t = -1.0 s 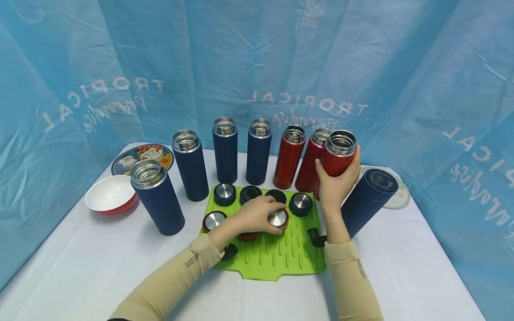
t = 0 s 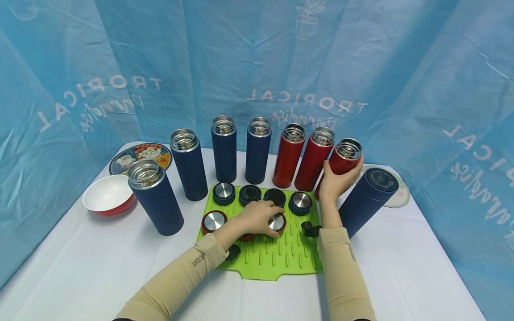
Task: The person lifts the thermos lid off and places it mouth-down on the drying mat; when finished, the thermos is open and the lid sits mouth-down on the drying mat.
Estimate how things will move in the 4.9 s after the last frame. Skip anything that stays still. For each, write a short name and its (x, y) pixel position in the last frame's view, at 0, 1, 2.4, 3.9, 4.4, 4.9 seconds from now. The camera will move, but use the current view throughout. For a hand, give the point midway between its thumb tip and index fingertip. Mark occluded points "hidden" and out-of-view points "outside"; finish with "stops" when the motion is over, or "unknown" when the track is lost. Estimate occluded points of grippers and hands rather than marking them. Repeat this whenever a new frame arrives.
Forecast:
navy blue thermos: (362, 207) (362, 207) (362, 207) (358, 209) (357, 211) (329, 214)
navy lid with dark glossy top: (380, 183) (380, 183) (380, 183) (380, 183) (360, 178) (299, 199)
left hand: (277, 223) (276, 224) (272, 221) (271, 223) (270, 221) (270, 206)
right hand: (338, 157) (337, 159) (367, 164) (345, 202) (343, 199) (311, 210)

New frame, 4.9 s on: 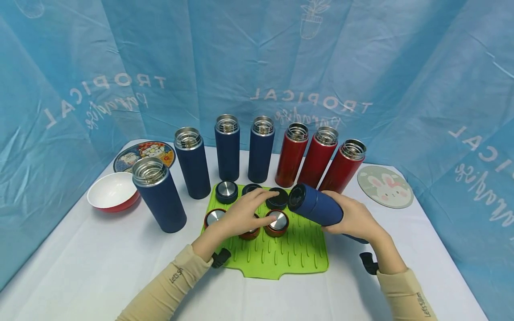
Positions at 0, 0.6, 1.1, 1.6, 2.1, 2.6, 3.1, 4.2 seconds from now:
navy blue thermos: (332, 214) (315, 212) (316, 208) stops
navy lid with dark glossy top: (301, 199) (273, 203) (268, 200) (263, 206) (266, 204) stops
left hand: (273, 205) (273, 199) (268, 193) (258, 187) (260, 210) (261, 204) (260, 191) (261, 201)
right hand: (313, 210) (290, 210) (289, 206) (285, 205) (288, 205) stops

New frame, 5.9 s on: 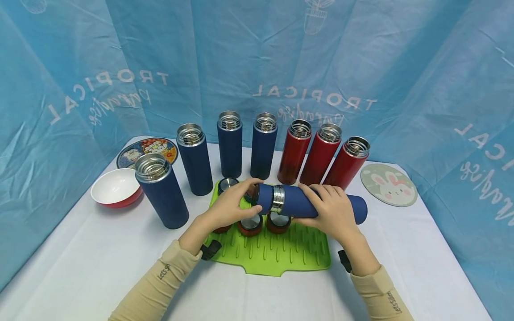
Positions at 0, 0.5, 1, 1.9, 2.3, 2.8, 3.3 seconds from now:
navy blue thermos: (320, 204) (341, 191) (368, 197) (364, 200) stops
navy lid with dark glossy top: (263, 198) (261, 198) (264, 203) (294, 214) (307, 222) (312, 225) (313, 227)
left hand: (257, 194) (259, 195) (264, 201) (292, 213) (304, 218) (307, 223) (307, 225)
right hand: (291, 203) (331, 185) (365, 184) (363, 188) (364, 188) (375, 179) (384, 180)

